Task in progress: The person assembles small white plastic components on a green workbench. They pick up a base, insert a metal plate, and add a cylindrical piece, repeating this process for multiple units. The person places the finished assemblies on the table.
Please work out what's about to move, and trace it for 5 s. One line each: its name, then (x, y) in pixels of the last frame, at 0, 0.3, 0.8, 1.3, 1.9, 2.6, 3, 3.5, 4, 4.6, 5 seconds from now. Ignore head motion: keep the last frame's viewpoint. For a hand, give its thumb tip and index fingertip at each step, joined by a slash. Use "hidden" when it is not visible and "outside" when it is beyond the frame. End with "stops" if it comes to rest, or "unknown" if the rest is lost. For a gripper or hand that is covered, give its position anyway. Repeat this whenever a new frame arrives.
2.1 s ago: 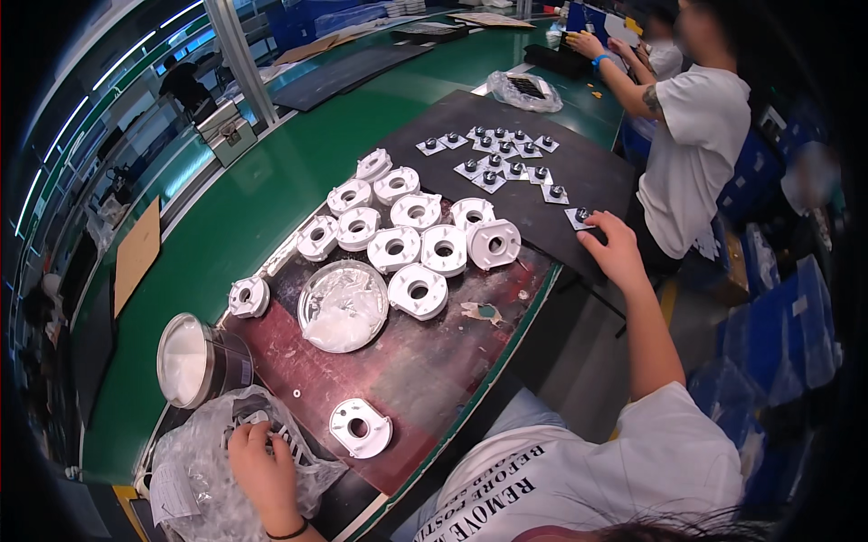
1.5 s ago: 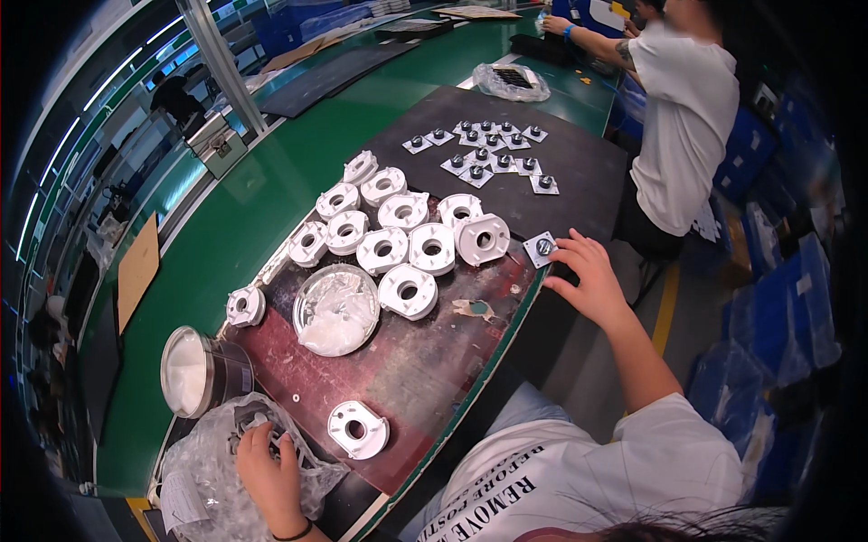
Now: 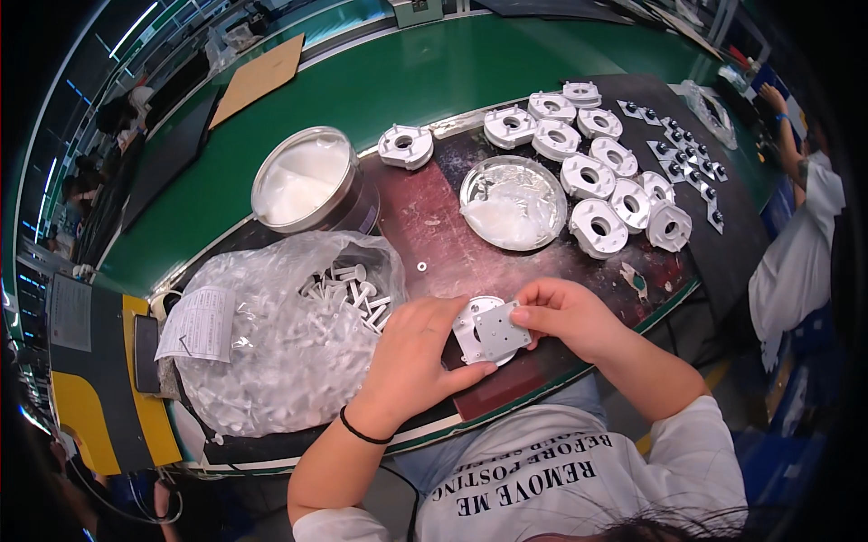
square metal plate with black knob: (502, 331) (487, 332) (500, 359) (455, 306) (495, 322) (485, 332) stops
left hand: (483, 367)/(464, 299) (489, 367)/(467, 299) (487, 377)/(474, 356) (449, 329)/(447, 340) (473, 360)/(422, 292) (496, 369)/(456, 273) (494, 370)/(457, 274) (493, 371)/(456, 275) (490, 365)/(464, 277) (381, 317)/(373, 301) (361, 302)/(356, 288)
right hand: (514, 313)/(507, 315) (500, 316)/(499, 304) (502, 343)/(490, 323) (459, 354)/(477, 287) (519, 337)/(501, 304) (521, 349)/(501, 337) (518, 350)/(497, 336) (517, 350)/(495, 335) (522, 354)/(503, 344) (527, 351)/(519, 342) (534, 342)/(531, 334)

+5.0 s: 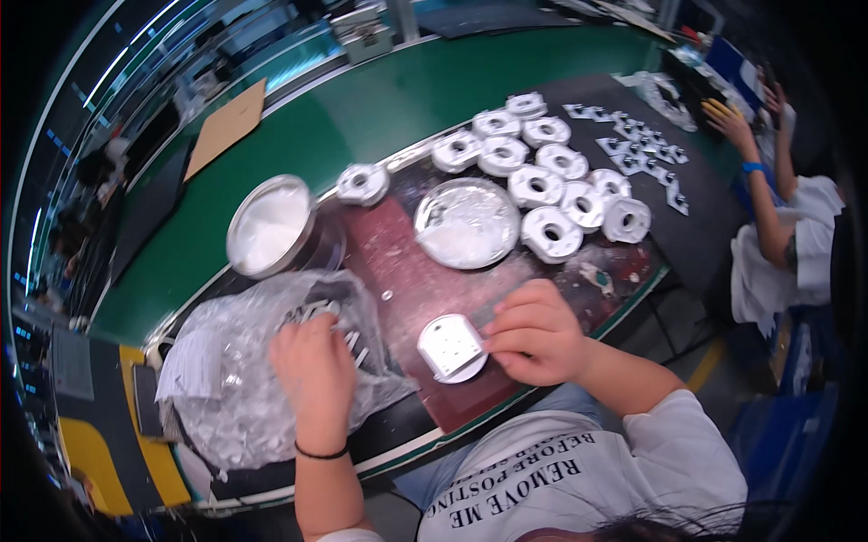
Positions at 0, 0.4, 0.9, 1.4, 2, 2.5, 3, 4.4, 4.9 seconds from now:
white flat-headed plastic pin: hidden (388, 354) (477, 284) (497, 252) (496, 254) (496, 252) (498, 251) (454, 311) (454, 317)
left hand: (336, 337)/(330, 325) (398, 357)/(378, 331) (428, 370)/(401, 325) (428, 367)/(415, 328) (431, 366)/(420, 331) (430, 366)/(418, 330) (431, 366)/(420, 331) (460, 382)/(414, 297) (461, 385)/(411, 297)
right hand: (497, 354)/(491, 346) (432, 358)/(414, 344) (491, 295)/(486, 281) (506, 259)/(505, 251) (505, 261)/(505, 251) (506, 257)/(506, 249) (508, 256)/(507, 248) (449, 332)/(443, 315) (453, 330)/(444, 317)

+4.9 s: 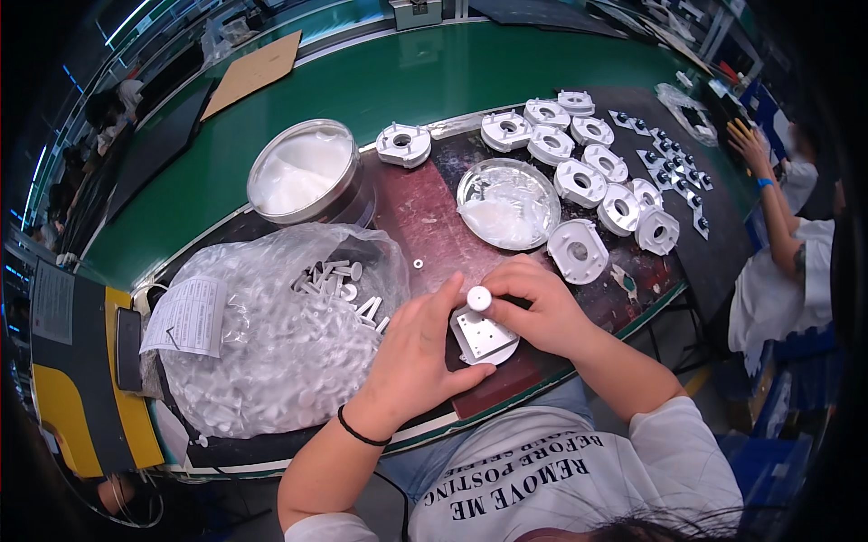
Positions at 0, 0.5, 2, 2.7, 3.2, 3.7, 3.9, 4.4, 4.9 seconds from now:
round white plastic base: (486, 333) (490, 327) (496, 262) (411, 103) (320, 111) stops
square metal plate with black knob: (484, 332) (479, 328) (463, 279) (380, 109) (353, 112) stops
white flat-headed plastic pin: (479, 298) (463, 304) (439, 252) (364, 105) (340, 107) (340, 107) (340, 107) (340, 107) hidden
round white plastic base: (578, 252) (578, 252) (578, 252) (578, 252) (584, 259) (527, 333) (511, 334) (518, 323) (503, 334)
left hand: (483, 369)/(453, 268) (488, 369)/(445, 266) (483, 319)/(423, 200) (418, 113)/(353, 68) (458, 217)/(421, 121) (529, 380)/(511, 267) (530, 377)/(498, 285) (539, 350)/(493, 281) (381, 298)/(372, 278)
right hand: (486, 311)/(478, 295) (565, 321)/(552, 306) (597, 312)/(594, 296) (593, 308)/(599, 284) (584, 291)/(597, 266) (561, 324)/(536, 320) (550, 328)/(526, 317) (525, 363)/(526, 306) (535, 297)/(520, 283)

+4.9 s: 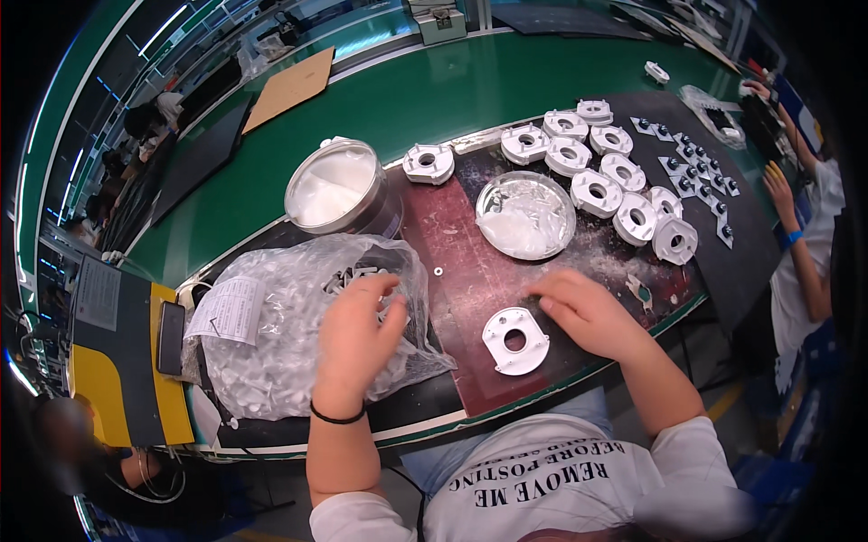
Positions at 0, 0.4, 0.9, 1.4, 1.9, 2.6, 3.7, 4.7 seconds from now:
round white plastic base: (515, 340) (517, 327) (507, 319) (509, 321) stops
square metal plate with black knob: (724, 233) (724, 233) (724, 233) (724, 233) (721, 235) (692, 273) (534, 307) (509, 324)
left hand: (401, 301)/(395, 284) (391, 316)/(385, 306) (387, 316)/(381, 309) (385, 318)/(379, 310) (389, 314)/(376, 291) (421, 314)/(415, 304) (495, 352)/(472, 294) (511, 363)/(492, 273)
right hand: (546, 305)/(534, 292) (535, 361)/(529, 351) (531, 352)/(524, 336) (726, 252)/(739, 233) (715, 249)/(720, 232) (679, 299)/(687, 256) (538, 341)/(526, 277) (541, 342)/(526, 340)

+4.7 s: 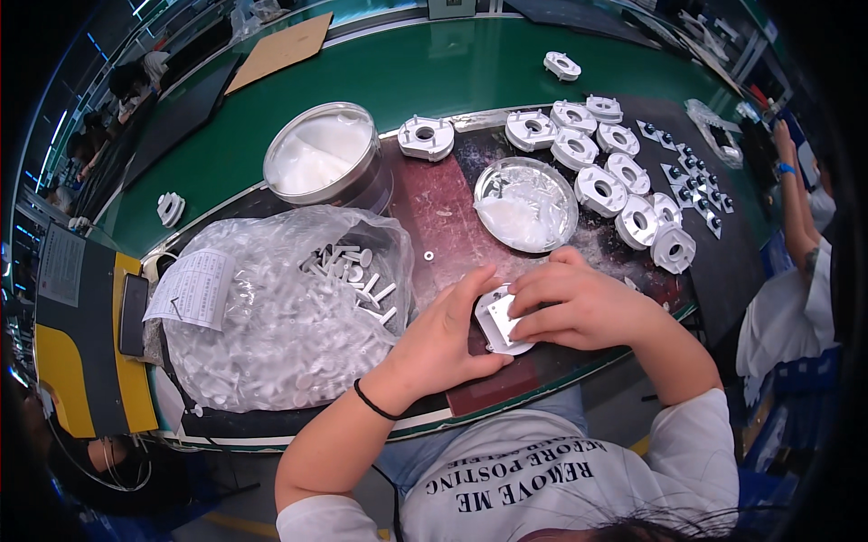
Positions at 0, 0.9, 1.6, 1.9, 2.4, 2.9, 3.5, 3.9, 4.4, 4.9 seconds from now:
white flat-headed plastic pin: hidden hidden hidden hidden hidden (375, 267) (389, 251) (482, 310) (567, 235) (566, 237)
round white plastic base: (562, 65) (562, 65) (505, 76) (477, 116) stops
left hand: (501, 360)/(491, 263) (497, 365)/(494, 275) (384, 294)/(382, 273) (387, 291)/(384, 285) (368, 278)/(363, 270) (369, 274)/(365, 266) (379, 267)/(379, 254) (473, 332)/(481, 314) (470, 329)/(477, 295) (466, 327)/(472, 299)
right hand: (536, 341)/(522, 339) (541, 337)/(532, 333) (499, 95)/(506, 79) (483, 141)/(483, 119) (521, 258)/(512, 217) (539, 344)/(533, 312) (486, 333)/(479, 303) (495, 331)/(487, 310) (582, 246)/(583, 235) (578, 248)/(579, 238)

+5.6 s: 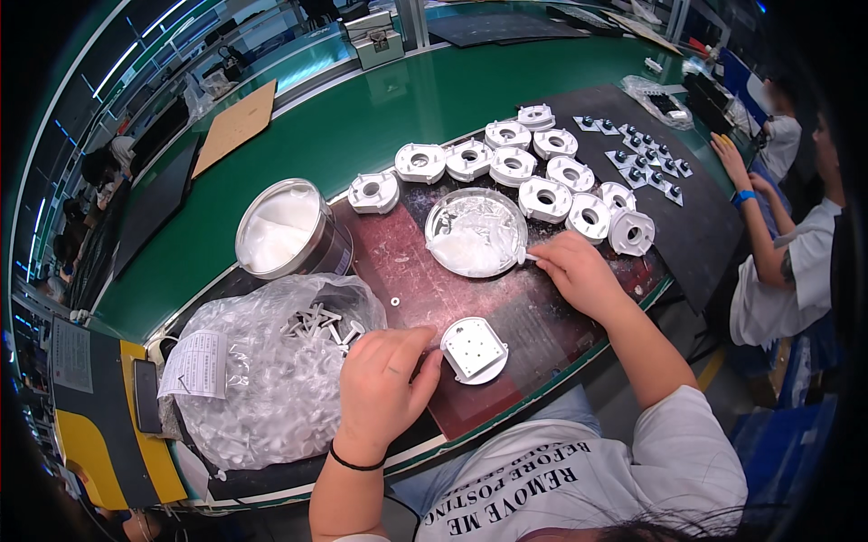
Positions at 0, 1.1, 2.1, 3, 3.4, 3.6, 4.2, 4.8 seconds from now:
round white plastic base: (473, 351) (464, 353) (455, 356) (378, 117) (321, 147) stops
square metal plate with black knob: (473, 348) (463, 352) (454, 356) (385, 108) (336, 129) stops
white flat-headed plastic pin: (526, 256) (455, 314) (454, 329) (357, 100) (317, 128) stops
round white plastic base: (419, 163) (419, 163) (419, 163) (419, 163) (419, 163) (414, 160) (448, 284) (467, 349)
left hand: (434, 357)/(429, 332) (480, 382)/(429, 289) (481, 383)/(431, 288) (471, 366)/(436, 301) (465, 361)/(431, 296) (463, 361)/(432, 296) (471, 364)/(401, 290) (477, 381)/(443, 295)
right hand: (541, 263)/(534, 251) (470, 331)/(465, 317) (509, 325)/(492, 309) (437, 109)/(438, 115) (437, 121)/(441, 121) (422, 179)/(427, 141) (475, 253)/(441, 263) (493, 336)/(486, 314)

